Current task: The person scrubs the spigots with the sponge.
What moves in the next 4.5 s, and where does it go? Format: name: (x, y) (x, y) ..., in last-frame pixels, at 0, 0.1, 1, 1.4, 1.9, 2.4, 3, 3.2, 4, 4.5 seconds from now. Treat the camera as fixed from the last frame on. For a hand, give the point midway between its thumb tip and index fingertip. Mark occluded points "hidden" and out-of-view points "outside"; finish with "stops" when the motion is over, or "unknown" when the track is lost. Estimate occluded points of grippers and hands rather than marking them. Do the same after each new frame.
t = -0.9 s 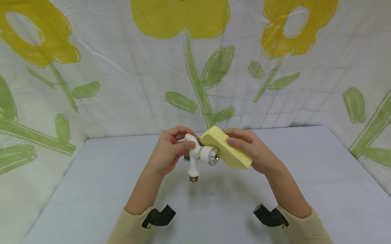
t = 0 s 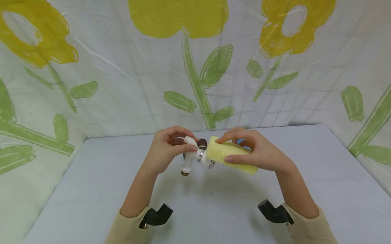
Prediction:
white plastic spigot: (193, 154) (192, 154) (191, 151) (193, 148) (198, 148) (194, 148) (198, 148) (199, 148) (201, 147) (198, 142)
yellow sponge: (231, 155) (231, 160) (223, 149) (222, 139) (227, 138) (221, 142) (226, 136) (228, 134) (232, 132) (239, 132)
left hand: (193, 143) (193, 143) (190, 135) (186, 132) (191, 135) (188, 133) (189, 133) (191, 134) (194, 132) (191, 130)
right hand: (219, 153) (219, 156) (214, 156) (216, 147) (221, 132) (218, 149) (223, 135) (224, 132) (226, 126) (233, 126)

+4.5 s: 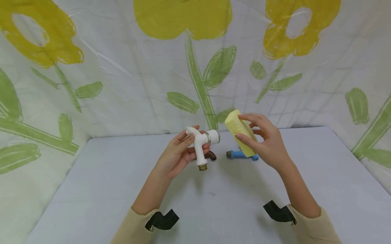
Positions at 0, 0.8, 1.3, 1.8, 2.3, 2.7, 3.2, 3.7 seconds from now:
white plastic spigot: (200, 142) (183, 140) (174, 139) (169, 143) (167, 147) (166, 150) (165, 152) (165, 154)
yellow sponge: (242, 134) (261, 136) (269, 139) (275, 139) (282, 140) (283, 145) (284, 150) (281, 152)
left hand: (194, 131) (183, 141) (176, 143) (170, 147) (168, 152) (166, 154) stops
right hand: (236, 127) (256, 130) (264, 133) (270, 132) (277, 132) (277, 137) (277, 142) (275, 144)

